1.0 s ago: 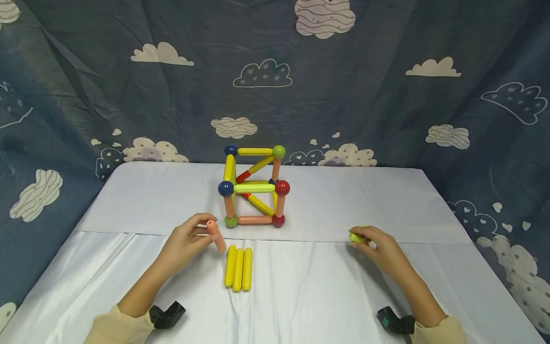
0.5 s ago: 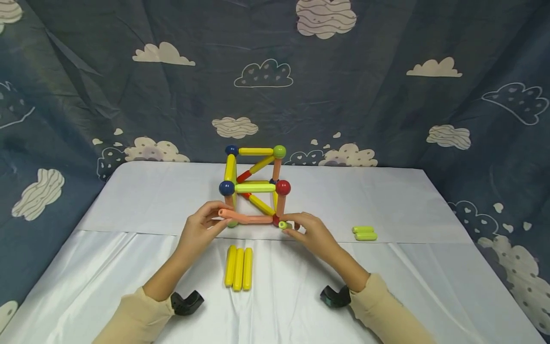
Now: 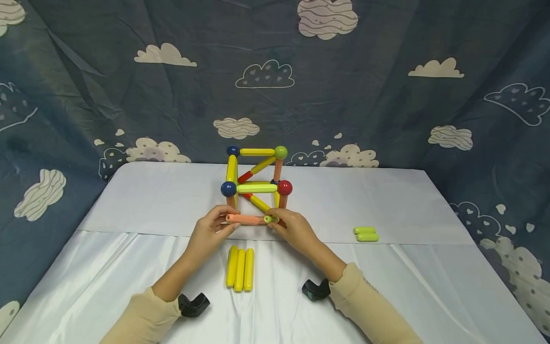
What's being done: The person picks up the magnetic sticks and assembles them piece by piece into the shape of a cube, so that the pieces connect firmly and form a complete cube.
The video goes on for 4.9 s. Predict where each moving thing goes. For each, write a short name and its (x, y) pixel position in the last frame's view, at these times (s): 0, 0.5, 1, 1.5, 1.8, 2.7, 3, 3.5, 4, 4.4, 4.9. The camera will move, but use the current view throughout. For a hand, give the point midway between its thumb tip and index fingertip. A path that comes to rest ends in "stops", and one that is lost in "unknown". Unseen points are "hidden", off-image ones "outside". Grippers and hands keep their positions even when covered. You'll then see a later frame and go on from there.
magnetic stick-and-ball cube frame: (257, 187) (257, 187) (257, 187) (257, 187) (257, 187) (257, 187) (257, 187) (256, 188) (257, 187) (257, 187) (268, 188)
long peach magnetic stick: (244, 220) (254, 218) (247, 222) (253, 224) (252, 221) (250, 206) (250, 204) (250, 202) stops
left hand: (246, 218) (256, 217) (263, 214) (268, 221) (267, 219) (244, 191) (247, 191) (245, 190) (245, 189) (243, 189) (247, 180)
right hand: (275, 220) (275, 219) (274, 220) (274, 221) (272, 221) (266, 212) (266, 210) (265, 208) (294, 199) (293, 196) (294, 206)

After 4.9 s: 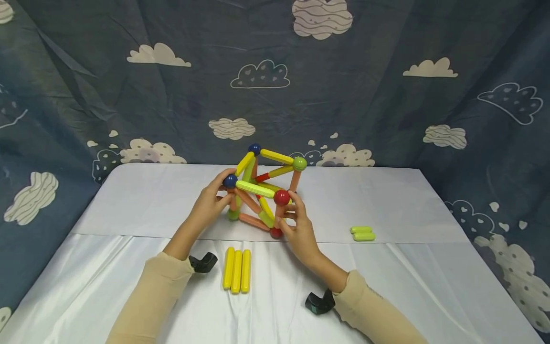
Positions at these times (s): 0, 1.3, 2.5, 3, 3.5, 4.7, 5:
magnetic stick-and-ball cube frame: (265, 188) (275, 192) (270, 196) stops
long yellow magnetic stick: (246, 270) (246, 270) (246, 270) (246, 270) (252, 278) (270, 203) (274, 202)
left hand: (243, 181) (280, 206) (257, 201) (256, 201) (257, 201) (255, 201) (250, 200)
right hand: (290, 206) (317, 181) (305, 222) (254, 268) (262, 273) (282, 204) (298, 206)

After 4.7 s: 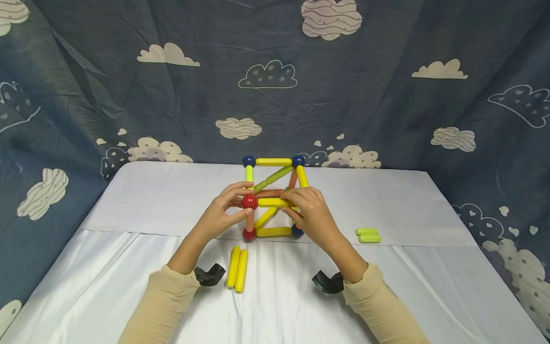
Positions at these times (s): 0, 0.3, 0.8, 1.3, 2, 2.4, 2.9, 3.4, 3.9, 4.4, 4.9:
short lime-green magnetic stick: (370, 239) (370, 239) (370, 239) (369, 242) (308, 235) (287, 230) (291, 230) stops
long yellow magnetic stick: (234, 268) (234, 268) (234, 268) (227, 275) (248, 233) (265, 227) (273, 229) (272, 220) (272, 215) stops
left hand: (261, 201) (257, 200) (249, 251) (248, 260) (256, 231) (268, 226) (277, 229) (260, 209) (267, 204) (264, 204) (257, 251)
right hand: (288, 204) (304, 206) (364, 229) (371, 241) (313, 236) (293, 230) (289, 230) (285, 224) (285, 221) (286, 220) (349, 228)

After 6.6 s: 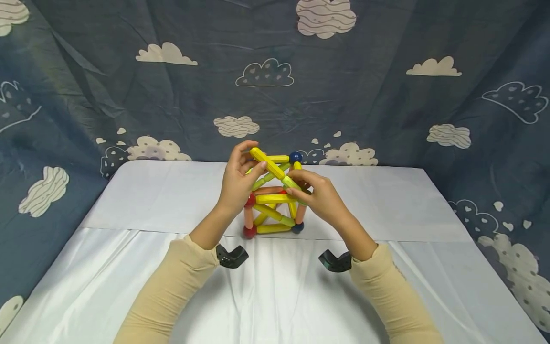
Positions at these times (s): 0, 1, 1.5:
left hand: (271, 154) (263, 164) (263, 162)
right hand: (294, 185) (285, 178) (285, 177)

